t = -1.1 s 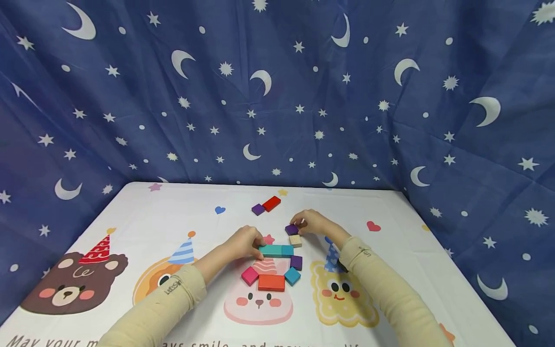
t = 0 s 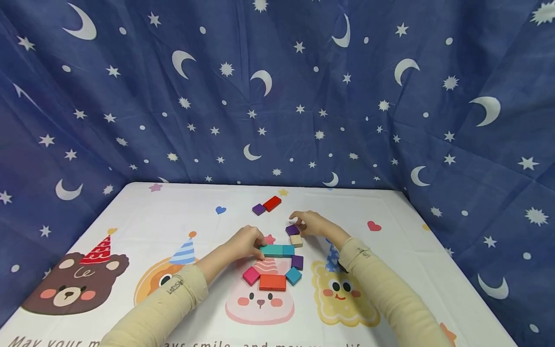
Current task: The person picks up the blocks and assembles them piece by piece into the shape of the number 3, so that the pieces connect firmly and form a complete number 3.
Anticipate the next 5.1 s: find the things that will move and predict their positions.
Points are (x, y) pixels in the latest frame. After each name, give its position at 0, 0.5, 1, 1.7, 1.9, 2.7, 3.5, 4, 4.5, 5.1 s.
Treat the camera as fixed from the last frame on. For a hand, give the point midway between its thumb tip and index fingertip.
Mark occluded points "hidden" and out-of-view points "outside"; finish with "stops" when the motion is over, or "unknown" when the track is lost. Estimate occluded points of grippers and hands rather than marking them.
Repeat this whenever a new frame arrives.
left hand: (267, 251) (266, 252) (266, 252) (267, 248) (267, 242) (261, 213) (258, 206) (259, 209) stops
right hand: (295, 228) (296, 229) (297, 228) (294, 217) (291, 213) (284, 203) (274, 204) (272, 205) (278, 209) (282, 210)

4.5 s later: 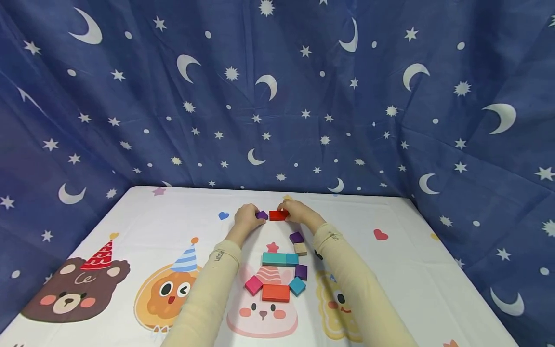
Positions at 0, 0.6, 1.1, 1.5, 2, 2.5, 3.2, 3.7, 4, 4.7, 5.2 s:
purple cube block: (262, 215) (260, 215) (257, 216) (258, 225) (255, 231) (248, 234) (249, 236) (253, 235) (253, 235) (258, 233) (259, 232)
red rectangular block: (277, 215) (282, 216) (282, 217) (282, 219) (282, 224) (279, 229) stops
left hand: (261, 216) (259, 217) (258, 217) (259, 228) (256, 234) (249, 236) (250, 238) (254, 237) (253, 237) (258, 236) (259, 235)
right hand: (281, 216) (286, 216) (286, 218) (286, 222) (285, 226) (282, 229) stops

